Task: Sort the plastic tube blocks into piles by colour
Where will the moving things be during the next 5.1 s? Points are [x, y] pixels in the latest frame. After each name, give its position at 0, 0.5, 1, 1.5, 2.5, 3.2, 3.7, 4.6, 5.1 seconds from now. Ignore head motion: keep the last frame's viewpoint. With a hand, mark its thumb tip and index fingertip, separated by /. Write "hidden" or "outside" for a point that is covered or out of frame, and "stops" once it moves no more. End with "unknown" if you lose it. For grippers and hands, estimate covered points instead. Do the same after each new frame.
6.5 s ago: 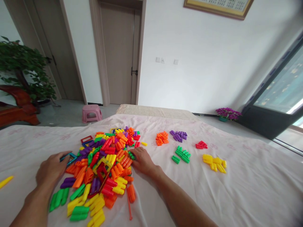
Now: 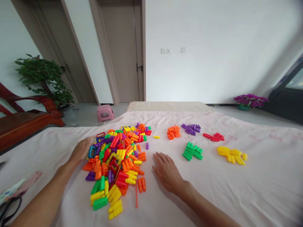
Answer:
yellow square frame tile: [113, 161] [113, 161] [113, 161] [116, 163] [122, 165] [90, 157] [96, 152] stops
yellow square frame tile: hidden hidden hidden hidden hidden hidden [140, 143] [94, 153] [87, 164]
dark red square frame tile: [114, 166] [114, 166] [114, 166] [114, 166] [121, 172] [86, 165] [90, 154] hidden hidden
right hand: [155, 167]/[152, 156] [152, 155]/[150, 146] [152, 157]/[149, 150] [155, 153]/[153, 146] [156, 151]/[153, 148] stops

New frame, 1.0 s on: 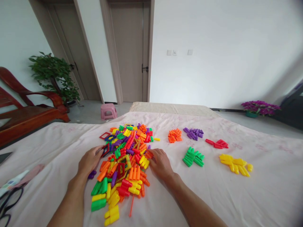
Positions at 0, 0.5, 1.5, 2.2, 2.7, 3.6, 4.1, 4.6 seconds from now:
yellow square frame tile: [124, 163] [122, 164] [119, 166] [89, 155] [95, 150] stops
yellow square frame tile: hidden hidden hidden hidden [138, 144] [93, 151] [85, 161] [85, 161]
dark red square frame tile: [121, 171] [121, 171] [118, 173] [85, 162] [89, 151] hidden hidden hidden
flat pink plastic toy: hidden hidden hidden hidden hidden [133, 135] [134, 135] [114, 132]
left hand: [102, 150]/[104, 146] [121, 163]/[125, 150] [116, 165]/[125, 159] [94, 151]/[95, 148] [133, 145]/[139, 142] [100, 138]/[98, 136] [134, 137]/[135, 133] [108, 133]/[105, 132]
right hand: [150, 159]/[148, 152] [155, 155]/[153, 147] [156, 153]/[152, 150] stops

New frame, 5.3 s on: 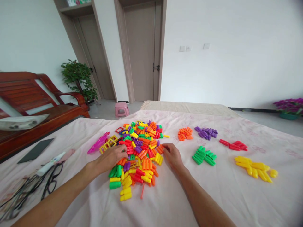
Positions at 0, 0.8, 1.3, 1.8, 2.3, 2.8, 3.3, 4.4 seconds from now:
dark flat frame tile: hidden hidden [134, 165] [117, 144] [109, 149] [99, 154] stops
thin orange plastic wand: [143, 190] [143, 190] [143, 190] [143, 190] [143, 190] [128, 165] [117, 144] [120, 139]
left hand: [124, 157]/[126, 160] [128, 152]/[129, 153] [135, 168]/[133, 165] [119, 146]/[118, 147] [104, 143]/[101, 140] [141, 196]/[142, 198] [106, 144]/[106, 143] [125, 138]/[123, 134]

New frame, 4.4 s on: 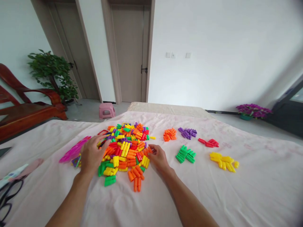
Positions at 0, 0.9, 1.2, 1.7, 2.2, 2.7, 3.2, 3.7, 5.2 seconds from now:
thin orange plastic wand: [103, 143] [98, 137] stops
orange tube block: [148, 151] [161, 136] stops
single yellow tube block: [152, 137] [152, 137] [152, 139] [204, 143] hidden hidden hidden hidden hidden
yellow triple tube block: [145, 161] [145, 161] [145, 161] [145, 161] [145, 161] [145, 162] [194, 145] [223, 156] [218, 158]
left hand: [109, 141]/[107, 138] [85, 145]/[82, 147] stops
right hand: [150, 154]/[149, 146] [160, 137]/[158, 133] [155, 141]/[153, 140] [206, 145]/[205, 143] [198, 149]/[195, 145] [146, 167]/[145, 160] [194, 144]/[194, 141] [222, 153]/[223, 150] [172, 136]/[172, 133]

